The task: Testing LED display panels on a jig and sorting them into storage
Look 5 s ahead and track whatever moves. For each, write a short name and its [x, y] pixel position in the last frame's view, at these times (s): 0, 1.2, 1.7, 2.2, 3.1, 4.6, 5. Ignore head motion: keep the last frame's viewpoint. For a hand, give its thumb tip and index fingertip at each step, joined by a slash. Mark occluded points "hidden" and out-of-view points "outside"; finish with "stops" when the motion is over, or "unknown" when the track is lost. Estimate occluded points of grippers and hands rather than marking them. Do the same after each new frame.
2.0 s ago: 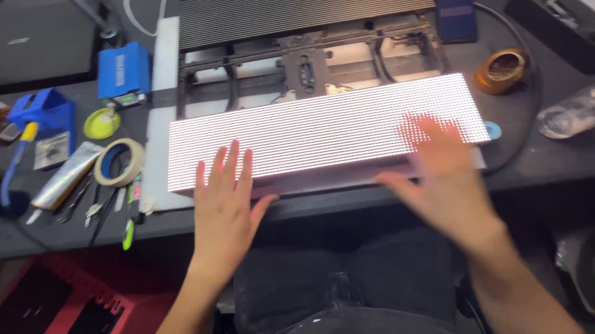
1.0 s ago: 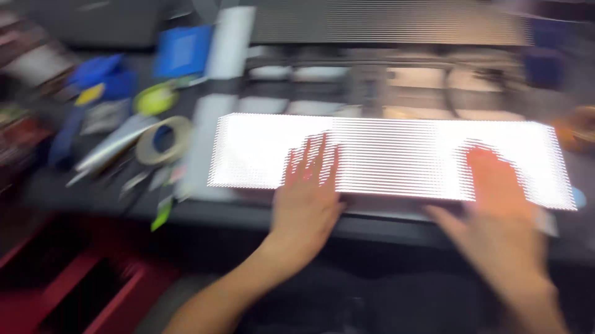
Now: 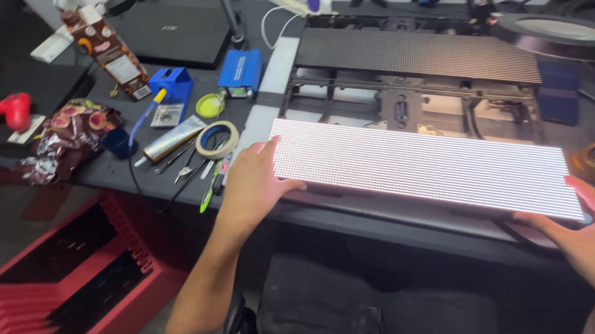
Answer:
long black LED panel: [418, 169] [438, 158] [483, 211] outside outside outside outside
left hand: [306, 188]/[276, 137] [306, 181]/[281, 126] unknown

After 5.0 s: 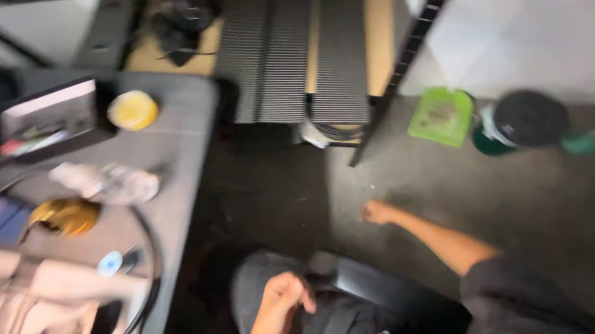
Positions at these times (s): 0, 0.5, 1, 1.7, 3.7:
left hand: [301, 281]/[305, 303] outside outside outside outside
right hand: [365, 219]/[368, 218] [272, 217]/[288, 217] outside outside [67, 287]/[44, 261]

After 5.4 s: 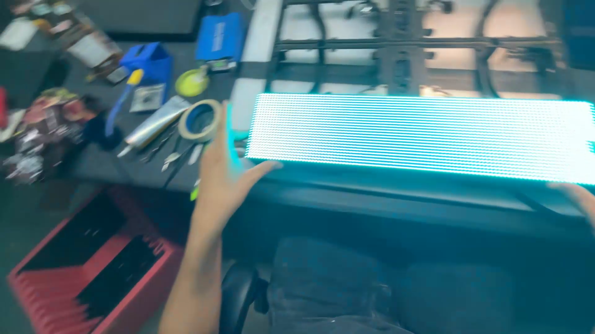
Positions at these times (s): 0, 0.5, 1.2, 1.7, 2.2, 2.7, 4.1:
long black LED panel: [423, 136] [395, 134] [399, 133] [399, 133] [399, 133] [399, 133] [426, 137]
left hand: [279, 166]/[228, 103] [265, 167]/[253, 132] [362, 188]/[345, 139] [361, 171]/[346, 135] [351, 167]/[359, 129] [384, 180]/[383, 134] [291, 166]/[274, 132]

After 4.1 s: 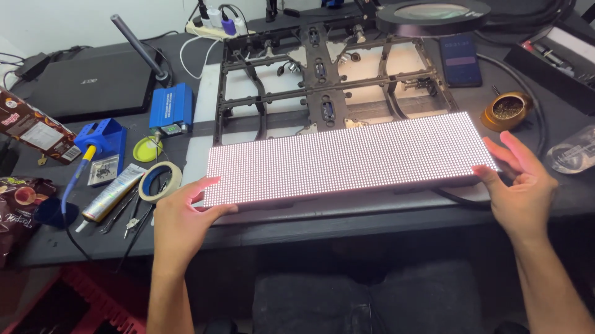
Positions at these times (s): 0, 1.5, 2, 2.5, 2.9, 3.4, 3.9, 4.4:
long black LED panel: [349, 160] [329, 157] [377, 190] [533, 331] outside outside outside outside
left hand: [237, 205]/[219, 179] [297, 216]/[300, 142] [303, 259]/[315, 196] [399, 280]/[406, 265] [448, 296]/[441, 273] [575, 319]/[557, 307] outside outside

